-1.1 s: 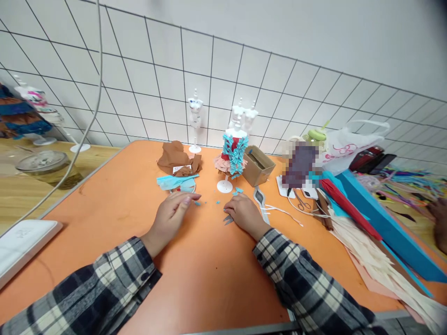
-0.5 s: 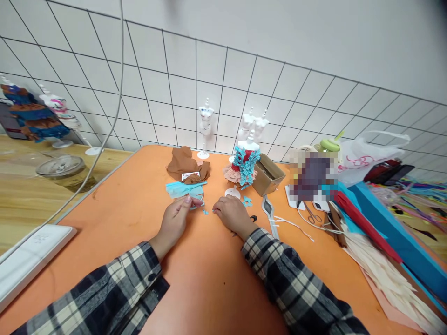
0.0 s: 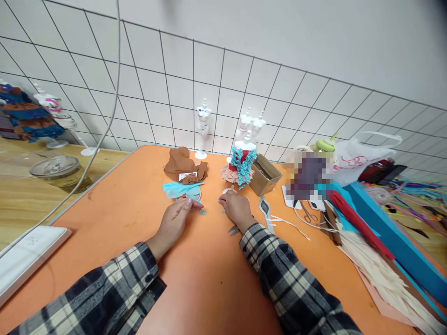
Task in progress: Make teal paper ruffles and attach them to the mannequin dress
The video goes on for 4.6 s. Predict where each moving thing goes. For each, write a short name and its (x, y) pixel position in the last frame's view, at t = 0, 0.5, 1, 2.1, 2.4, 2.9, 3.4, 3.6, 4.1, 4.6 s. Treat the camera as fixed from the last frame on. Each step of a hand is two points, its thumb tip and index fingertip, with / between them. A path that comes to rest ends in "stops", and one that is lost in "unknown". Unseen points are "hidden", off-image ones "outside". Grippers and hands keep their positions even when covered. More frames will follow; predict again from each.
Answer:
left hand: (191, 200)/(201, 208) (193, 202)/(202, 211) (197, 204)/(204, 215) (201, 206)/(206, 217) (201, 207)/(206, 217) (200, 206)/(205, 217) (196, 204)/(202, 215) (197, 204)/(203, 215) stops
right hand: (220, 202)/(221, 203) (254, 192)/(248, 191) (307, 164)/(304, 160) (288, 209)/(284, 206) (283, 210)/(283, 212) (279, 203)/(276, 204) (271, 171)/(271, 170) (270, 171)/(269, 170) (281, 192)/(282, 181) (279, 197)/(281, 184)

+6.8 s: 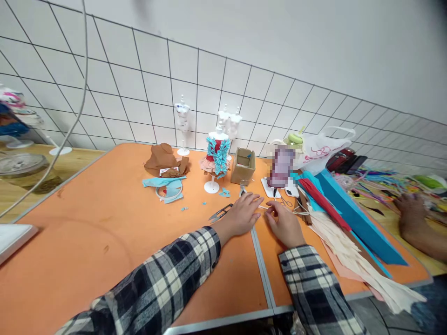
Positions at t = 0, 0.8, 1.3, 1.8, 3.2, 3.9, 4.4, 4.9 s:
left hand: (261, 214)/(266, 201) (254, 208)/(253, 209) (257, 221)/(260, 214) (252, 212)/(255, 216) (232, 204)/(241, 193) (248, 225)/(247, 214) (251, 228)/(248, 215) (251, 228)/(246, 217)
right hand: (267, 212)/(266, 206) (265, 210)/(263, 216) (261, 217)/(261, 219) (258, 217)/(255, 219) (271, 208)/(278, 189) (258, 207)/(261, 194) (261, 207)/(266, 194) (268, 209)/(273, 187)

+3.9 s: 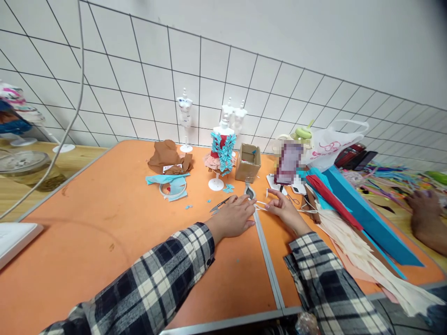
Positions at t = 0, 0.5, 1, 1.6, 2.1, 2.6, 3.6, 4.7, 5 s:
short white tape strip: hidden hidden hidden hidden hidden hidden (198, 207) (206, 222) (207, 223)
left hand: (254, 223)/(253, 212) (257, 226)/(254, 213) (258, 226)/(252, 215) (213, 215)/(213, 222) (203, 210)/(210, 217) (202, 212)/(208, 220) (195, 208)/(192, 221) (198, 217)/(191, 228) (202, 210)/(207, 209)
right hand: (265, 204)/(266, 191) (267, 204)/(271, 191) (275, 207)/(279, 184) (241, 210)/(234, 195) (216, 216)/(202, 211) (212, 220)/(199, 214) (213, 220)/(200, 206) (214, 219)/(211, 220) (213, 219)/(211, 220)

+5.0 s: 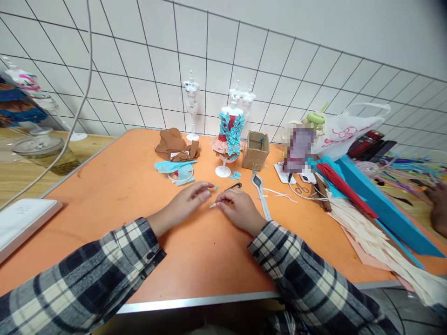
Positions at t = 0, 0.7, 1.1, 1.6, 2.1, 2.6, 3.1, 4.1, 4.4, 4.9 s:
short white tape strip: (213, 206) (215, 201) (216, 202) (221, 198) (219, 199) (219, 200) (213, 197) (256, 140) (257, 142) hidden
left hand: (209, 192)/(213, 193) (213, 200)/(209, 210) (212, 203)/(211, 206) (195, 193)/(211, 188) (214, 204)/(216, 204) (210, 198)/(213, 202) (183, 171)/(186, 176) (169, 160)/(172, 170) (168, 161)/(174, 172) (161, 158)/(175, 168)
right hand: (219, 202)/(217, 203) (221, 199)/(218, 200) (226, 198)/(223, 201) (228, 197)/(225, 200) (222, 201)/(220, 203) (220, 202)/(218, 203) (216, 199)/(211, 197) (255, 139)/(253, 138) (261, 147)/(257, 142) (198, 183)/(193, 179)

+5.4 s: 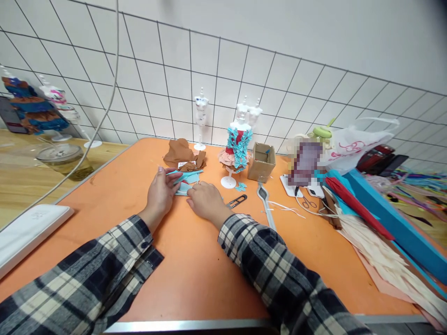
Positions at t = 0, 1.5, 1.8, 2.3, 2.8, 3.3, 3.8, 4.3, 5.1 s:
small teal paper square: (185, 189) (212, 222) (212, 220) hidden hidden hidden hidden (208, 222) (216, 217)
left hand: (161, 165)/(175, 170) (224, 211)/(223, 218) (224, 214)/(226, 212) (224, 235)/(225, 229) (223, 235)/(227, 229) (221, 229)/(225, 228) (223, 239)/(218, 235) (210, 235)/(205, 231) (207, 230)/(210, 234)
right hand: (189, 199)/(190, 195) (223, 209)/(223, 204) (235, 202)/(233, 200) (238, 207)/(234, 204) (236, 210)/(232, 203) (235, 211)/(232, 211) (235, 213)/(232, 214) (236, 210)/(231, 205) (217, 227)/(216, 229)

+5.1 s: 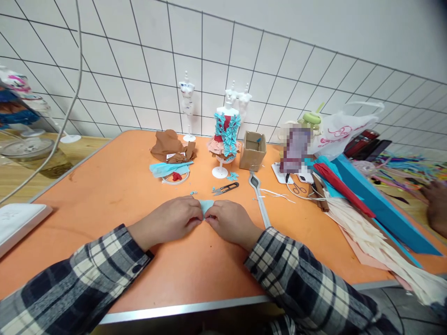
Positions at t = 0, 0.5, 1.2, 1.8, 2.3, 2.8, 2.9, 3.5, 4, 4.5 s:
small teal paper square: (207, 207) (206, 207) (206, 207) (207, 211) (207, 214) (207, 215) (207, 215) (204, 216) (209, 210) (209, 204)
left hand: (198, 220)/(202, 225) (205, 217)/(205, 220) (202, 215)/(205, 220) (202, 214)/(207, 218) (203, 214)/(207, 217) (202, 213)/(206, 217) (202, 213)/(207, 217) (207, 218)/(209, 212) (202, 210)/(203, 213) (202, 207)/(202, 210)
right hand: (208, 217)/(208, 219) (210, 215)/(208, 217) (211, 215)/(210, 215) (211, 215)/(211, 216) (212, 214)/(213, 217) (211, 214)/(213, 216) (212, 215)/(212, 215) (211, 214)/(211, 215) (224, 200)/(222, 200) (228, 201)/(227, 203)

